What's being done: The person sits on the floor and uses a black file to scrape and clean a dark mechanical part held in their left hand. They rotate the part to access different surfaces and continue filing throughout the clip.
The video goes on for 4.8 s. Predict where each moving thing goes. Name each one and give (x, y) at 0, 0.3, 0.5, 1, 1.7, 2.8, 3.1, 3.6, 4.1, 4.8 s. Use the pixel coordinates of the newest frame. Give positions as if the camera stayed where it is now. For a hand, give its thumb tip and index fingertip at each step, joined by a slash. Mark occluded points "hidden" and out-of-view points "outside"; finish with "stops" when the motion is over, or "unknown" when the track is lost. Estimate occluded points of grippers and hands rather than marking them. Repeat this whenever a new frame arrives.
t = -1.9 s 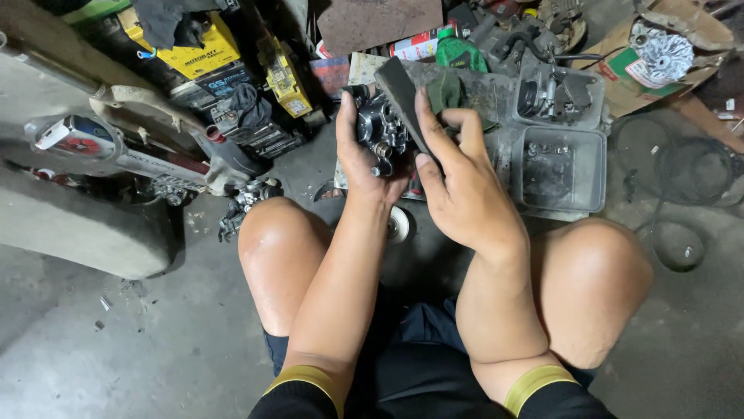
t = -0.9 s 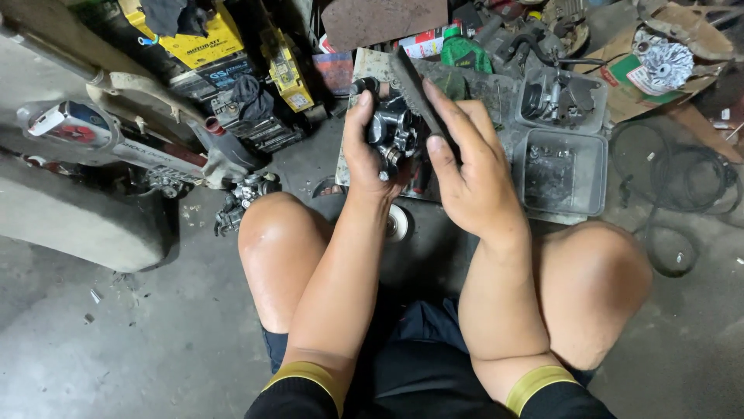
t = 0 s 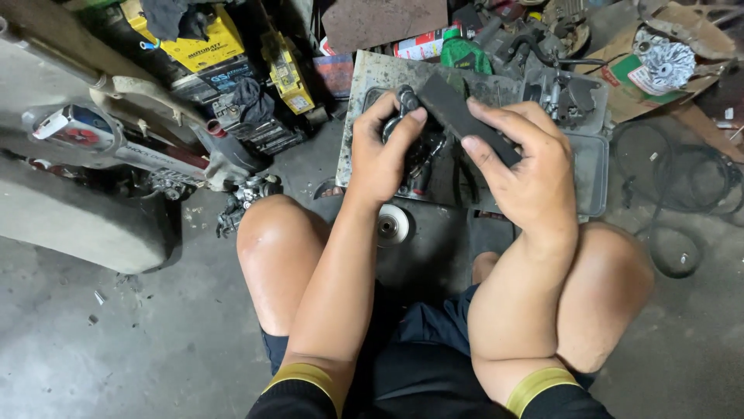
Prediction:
black metal brake caliper: (412, 130) (411, 125) (410, 123) (414, 124) (426, 132) (414, 125) (430, 132) (414, 125) (410, 128) (427, 129)
flat black wire brush: (463, 118) (458, 109) (456, 106) (453, 105) (478, 88) (461, 116) (462, 104) (460, 111) (459, 120) (458, 104)
left hand: (417, 119)/(420, 121) (415, 113)/(421, 110) (414, 107)/(425, 99) (424, 104)/(427, 122) (430, 108)/(433, 128) (416, 107)/(424, 119) (434, 106)/(439, 128) (417, 104)/(418, 126) (413, 107)/(417, 125) (427, 111)/(428, 132)
right hand: (467, 145)/(473, 108) (461, 138)/(469, 98) (461, 138)/(468, 98) (455, 124)/(460, 97) (488, 109)/(495, 78) (465, 132)/(471, 109) (465, 124)/(469, 98) (464, 130)/(469, 103) (465, 140)/(468, 114) (459, 124)/(467, 93)

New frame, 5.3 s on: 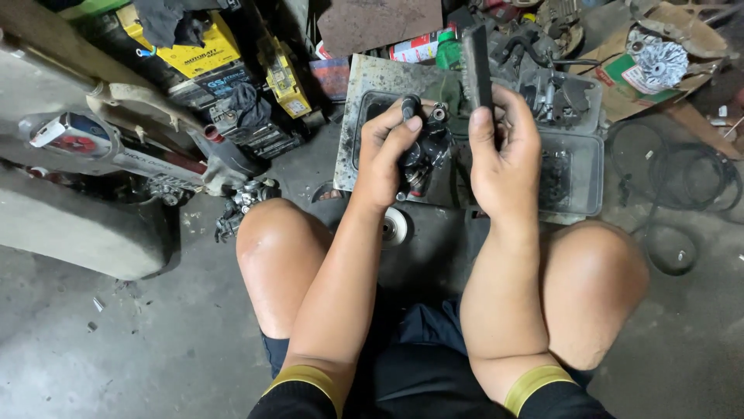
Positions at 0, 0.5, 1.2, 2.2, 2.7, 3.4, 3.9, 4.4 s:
black metal brake caliper: (425, 140) (433, 151) (411, 156) (457, 117) (418, 108) (389, 107) (393, 105) (402, 112)
flat black wire brush: (478, 77) (508, 79) (491, 120) (565, 93) (502, 93) (433, 102) (439, 104) (449, 103)
left hand: (419, 123)/(437, 118) (436, 138)/(441, 106) (376, 108)/(437, 99) (442, 134)/(412, 65) (426, 108)/(395, 90) (362, 84)/(356, 99) (367, 81)/(361, 94) (380, 89)/(366, 96)
right hand: (482, 110)/(479, 90) (481, 112)/(487, 97) (454, 151)/(450, 132) (511, 101)/(508, 126) (467, 103)/(470, 128) (438, 120)/(439, 119) (447, 120)/(444, 123) (460, 120)/(451, 126)

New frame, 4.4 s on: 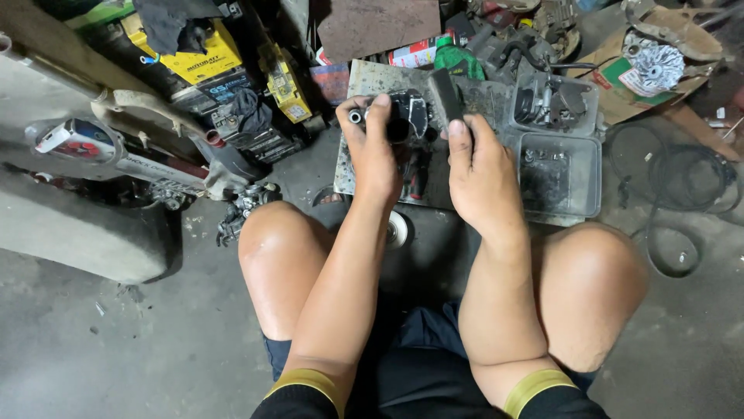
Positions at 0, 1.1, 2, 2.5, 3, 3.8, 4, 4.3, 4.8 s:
flat black wire brush: (449, 107) (441, 106) (443, 113) (487, 86) (481, 98) (492, 96) (508, 95) (498, 120) (498, 152)
left hand: (380, 93)/(367, 100) (373, 98)/(357, 108) (365, 92)/(354, 107) (369, 91)/(367, 100) (371, 95)/(367, 100) (371, 93)/(358, 103) (372, 94)/(360, 107) (374, 90)/(360, 106) (370, 85)/(359, 104)
right hand: (460, 124)/(451, 130) (441, 128)/(453, 121) (441, 131)/(455, 132) (470, 111)/(475, 113) (447, 131)/(466, 126) (468, 121)/(483, 110) (490, 127)/(517, 102) (486, 152)/(509, 124) (468, 175)/(506, 152)

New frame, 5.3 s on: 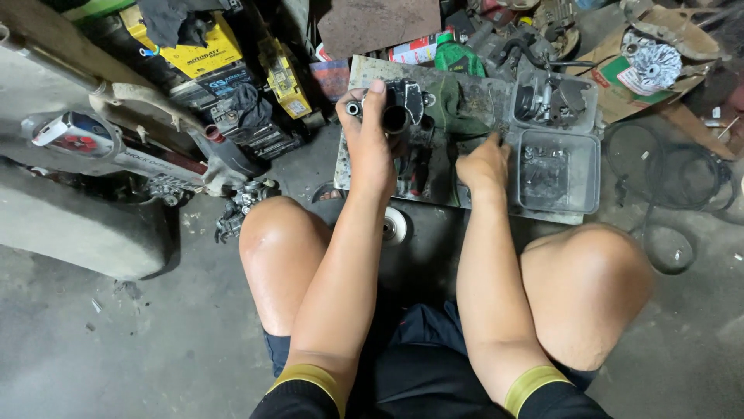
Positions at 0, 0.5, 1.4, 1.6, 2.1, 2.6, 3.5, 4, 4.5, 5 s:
black metal brake caliper: (396, 107) (424, 107) (429, 112) (428, 113) (427, 112) (428, 113) (415, 99) (422, 97) (427, 100) (430, 100)
left hand: (375, 81)/(363, 91) (444, 132)/(393, 84) (461, 146)/(398, 93) (453, 143)/(396, 87) (428, 115)/(394, 84) (415, 93)/(399, 93) (393, 82)/(373, 88) (399, 76)/(372, 87) (413, 79)/(382, 91) (417, 93)/(389, 95)
right hand: (465, 154)/(495, 138) (492, 107)/(451, 95) (472, 123)/(463, 112) (461, 133)/(471, 120) (429, 153)/(465, 112) (453, 120)/(465, 115) (459, 134)/(497, 75) (443, 140)/(438, 77) (445, 176)/(444, 91) (469, 143)/(536, 70)

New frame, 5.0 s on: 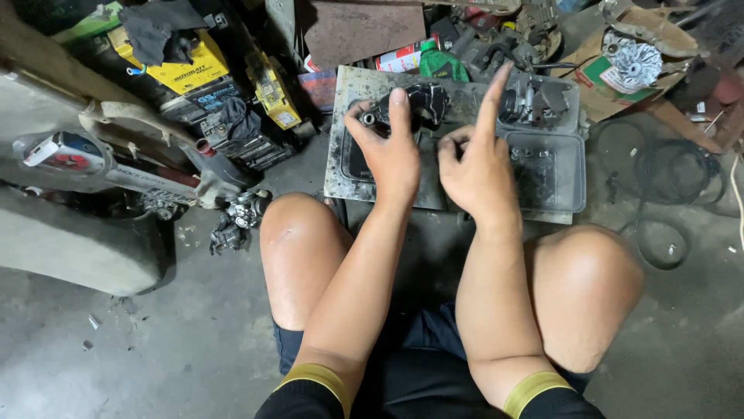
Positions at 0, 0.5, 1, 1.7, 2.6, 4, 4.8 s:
black metal brake caliper: (414, 106) (418, 104) (432, 113) (416, 119) (420, 113) (505, 114) (442, 106)
left hand: (400, 100)/(373, 102) (414, 90)/(372, 94) (463, 118)/(397, 104) (364, 85)/(401, 91) (372, 99)/(387, 102) (427, 103)/(429, 91) (401, 101)/(427, 93)
right hand: (454, 146)/(514, 73) (459, 110)/(481, 97) (466, 122)/(471, 101) (503, 107)/(491, 128) (436, 143)/(433, 137) (549, 101)/(493, 98) (432, 141)/(468, 81)

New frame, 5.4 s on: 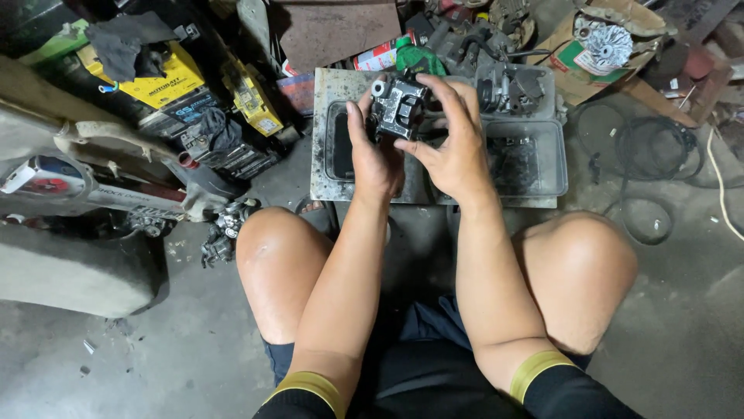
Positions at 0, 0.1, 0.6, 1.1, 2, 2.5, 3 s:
black metal brake caliper: (396, 106) (399, 106) (413, 109) (465, 117) (470, 131) (466, 136) (455, 125)
left hand: (348, 106)/(385, 79) (346, 106)/(381, 77) (363, 109)/(391, 81) (411, 109)/(438, 103) (426, 89)/(445, 113) (459, 105)/(451, 125) (427, 109)/(432, 121)
right hand: (398, 148)/(422, 78) (399, 147)/(423, 78) (400, 151)/(436, 89) (508, 97)/(477, 120) (469, 124)/(494, 119) (450, 163)/(469, 107) (445, 150)/(473, 95)

